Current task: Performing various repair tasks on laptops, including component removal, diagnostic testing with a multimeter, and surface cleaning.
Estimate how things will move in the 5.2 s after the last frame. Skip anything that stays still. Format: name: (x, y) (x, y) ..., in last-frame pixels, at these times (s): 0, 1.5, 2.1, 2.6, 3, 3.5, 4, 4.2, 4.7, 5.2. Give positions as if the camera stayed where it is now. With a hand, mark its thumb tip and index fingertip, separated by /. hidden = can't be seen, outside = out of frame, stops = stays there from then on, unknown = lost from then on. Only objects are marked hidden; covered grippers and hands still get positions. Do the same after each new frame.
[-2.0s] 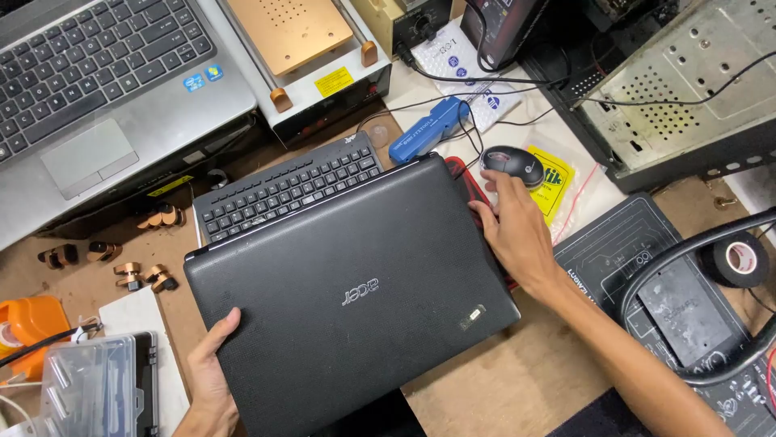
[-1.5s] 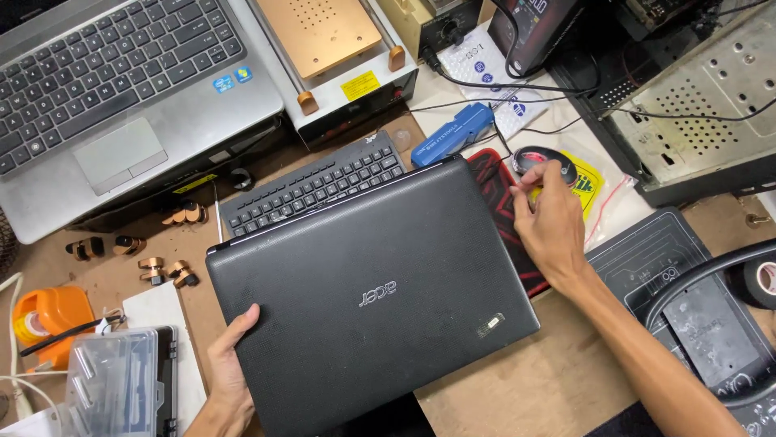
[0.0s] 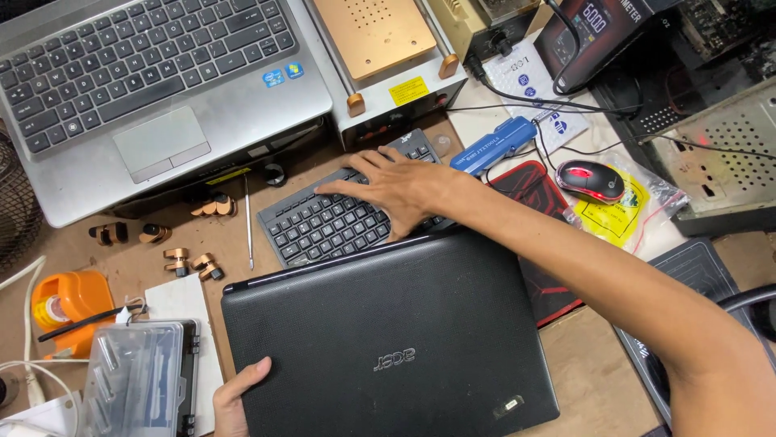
black Acer laptop: (388, 346) (393, 341) (356, 313) (341, 281) (349, 270) (352, 263) (349, 263) (351, 264) stops
black compact keyboard: (352, 206) (352, 212) (348, 224) (340, 247) (347, 245) (342, 241) (339, 237) (339, 247) (349, 246) (348, 252)
left hand: (269, 367)/(279, 353) (273, 351)/(290, 346) (240, 292)/(262, 297) (224, 271)/(251, 268) (232, 279)/(237, 271) (218, 276)/(185, 246) (239, 279)/(204, 232) (220, 267)/(202, 231) (232, 274)/(202, 246) (238, 293)/(204, 261)
right hand: (394, 250)/(318, 190) (373, 262)/(310, 186) (389, 286)/(312, 211) (383, 307)/(302, 232) (384, 306)/(300, 232) (375, 303)/(298, 225) (376, 300)/(297, 224) (372, 310)/(296, 234) (390, 150)/(403, 133) (388, 137)/(398, 140)

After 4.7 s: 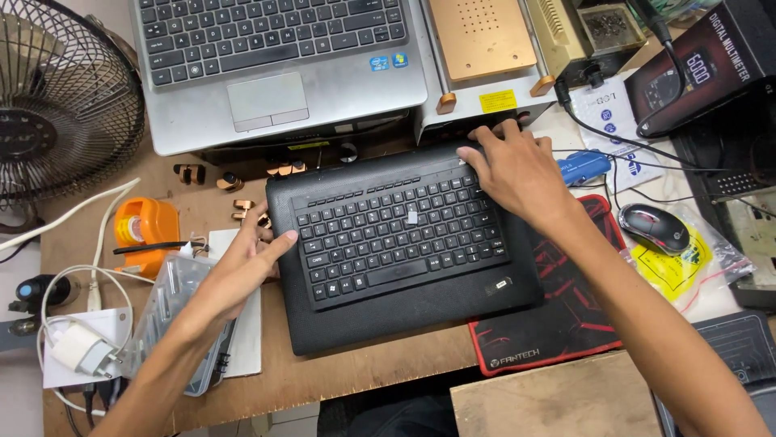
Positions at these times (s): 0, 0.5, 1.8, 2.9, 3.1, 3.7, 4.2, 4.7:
black Acer laptop: (404, 251) (404, 256) (408, 254) (412, 270) stops
black compact keyboard: (400, 235) (399, 239) (405, 237) (407, 254) (408, 255) (408, 260) (408, 257) (408, 253)
copper and black clamp: (263, 221) hidden (252, 192) hidden hidden hidden hidden hidden
thin metal spudger: hidden (317, 162) (317, 162) (317, 162) (317, 162) (309, 168) (302, 174) (303, 170)
left hand: (293, 235)/(267, 203) (294, 253)/(266, 217) (239, 206)/(233, 184) (301, 183)/(310, 192) (318, 190)/(324, 197) (319, 158)/(288, 220) (295, 175)/(279, 188) (266, 196)/(297, 187)
right hand: (461, 153)/(474, 140) (463, 140)/(469, 146) (468, 152)/(470, 148) (473, 169)/(477, 167) (472, 167)/(478, 169) (474, 152)/(487, 172) (469, 159)/(484, 164) (495, 204)/(500, 188)

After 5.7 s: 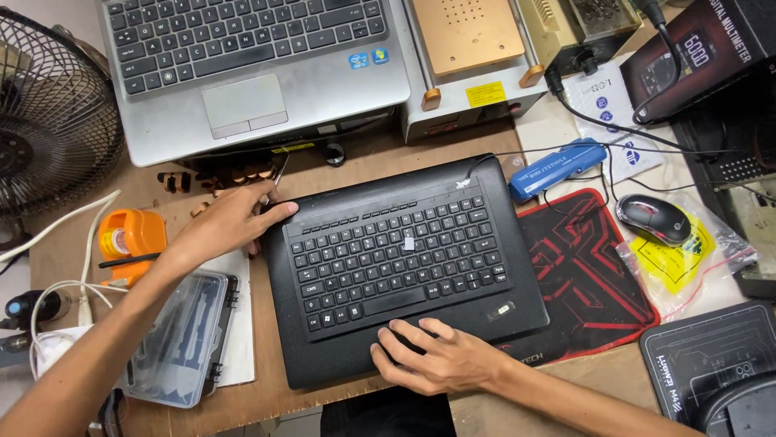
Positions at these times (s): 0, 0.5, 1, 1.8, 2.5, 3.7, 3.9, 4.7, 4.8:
black Acer laptop: (404, 272) (405, 250) (406, 245) stops
black compact keyboard: (399, 259) (399, 259) (399, 259) (399, 259) (408, 219) (410, 187) stops
left hand: (295, 209)/(283, 208) (294, 189)/(284, 191) (308, 198)/(292, 180) (386, 253)/(363, 169) (398, 288)/(417, 177) (580, 288)/(597, 266) (607, 323)/(618, 304) (666, 421)/(675, 405) (672, 423)/(680, 407)
right hand: (394, 364)/(379, 353) (399, 336)/(387, 326) (394, 331)/(392, 320) (400, 309)/(410, 256) (429, 274)/(462, 194) (626, 289)/(633, 280) (667, 324)/(669, 318) outside outside

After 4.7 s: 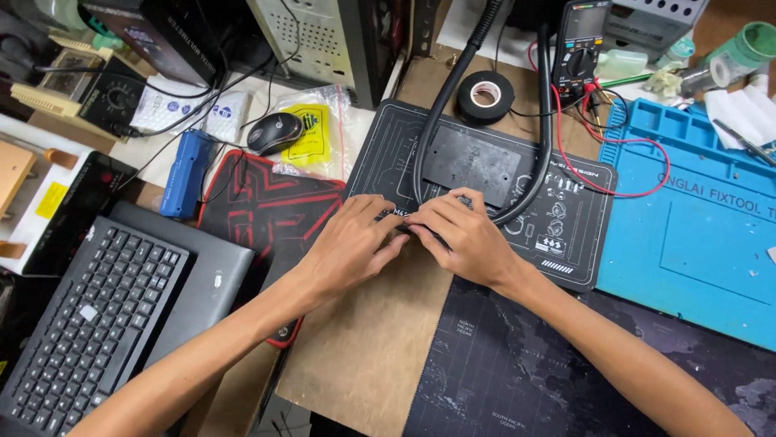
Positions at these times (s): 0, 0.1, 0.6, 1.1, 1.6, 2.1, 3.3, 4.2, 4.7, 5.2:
left hand: (402, 239)/(401, 222) (405, 236)/(404, 220) (424, 225)/(425, 211) (492, 146)/(506, 146) (519, 143)/(525, 141) (512, 153)/(514, 146) (502, 162)/(504, 150) (593, 157)/(587, 164) (602, 157)/(597, 157) (591, 163)/(604, 148)
right hand: (412, 227)/(412, 225) (418, 228)/(418, 228) (446, 223)/(443, 221) (510, 170)/(513, 162) (564, 166)/(560, 159) (562, 173)/(561, 170) (587, 161)/(589, 156) (656, 152)/(648, 148) (662, 154)/(655, 152) (660, 172)/(658, 172)

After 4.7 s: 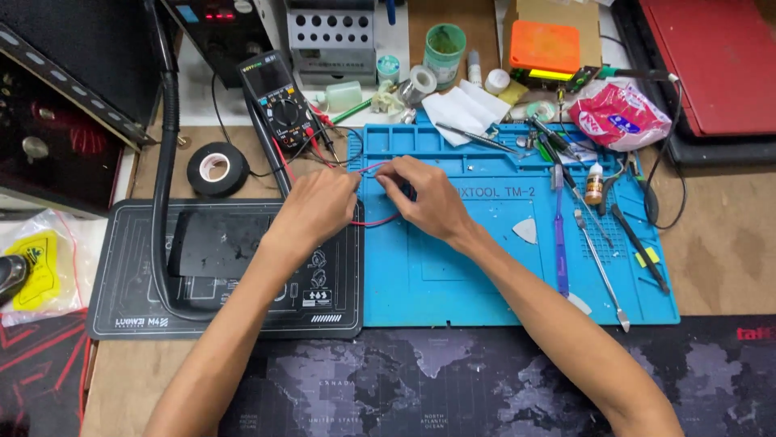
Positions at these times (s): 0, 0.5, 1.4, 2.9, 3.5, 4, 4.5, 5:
red Acer laptop: (718, 67) (718, 67) (718, 67) (732, 60) outside outside (674, 63) (522, 96)
left hand: (346, 191)/(351, 189) (352, 195)/(364, 174) (603, 190)/(601, 194) (707, 95)/(657, 82) outside/(758, 83) outside/(735, 3) (604, 64)/(568, 58) (355, 99)/(420, 97)
right hand: (381, 179)/(377, 178) (385, 196)/(383, 196) (625, 178)/(627, 179) outside outside outside outside (712, 151)/(739, 106)

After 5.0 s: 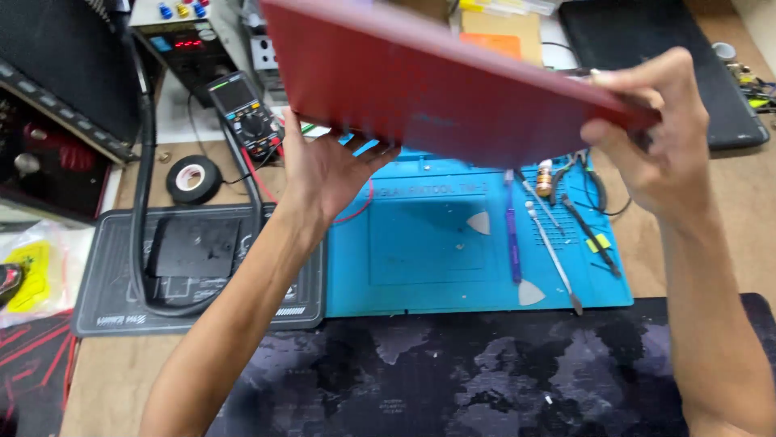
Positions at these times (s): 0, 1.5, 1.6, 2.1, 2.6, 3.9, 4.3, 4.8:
red Acer laptop: (443, 91) (390, 262) stops
small crumpled wipe: (351, 110) (351, 110) (351, 110) (351, 110) hidden (356, 240) (352, 202) (373, 160)
left hand: (288, 99)/(357, 97) (342, 176)/(321, 197) (346, 180)/(316, 198) (353, 130)/(326, 147) (335, 132)/(354, 112) (312, 178)/(325, 154) (314, 175)/(328, 156) (315, 174)/(331, 157)
right hand: (593, 125)/(609, 83) (453, 330)/(472, 328) (453, 326)/(474, 331) (421, 199)/(438, 209) (388, 143)/(391, 144) (350, 235)/(352, 239) (344, 207)/(348, 214) (363, 162)/(363, 168)

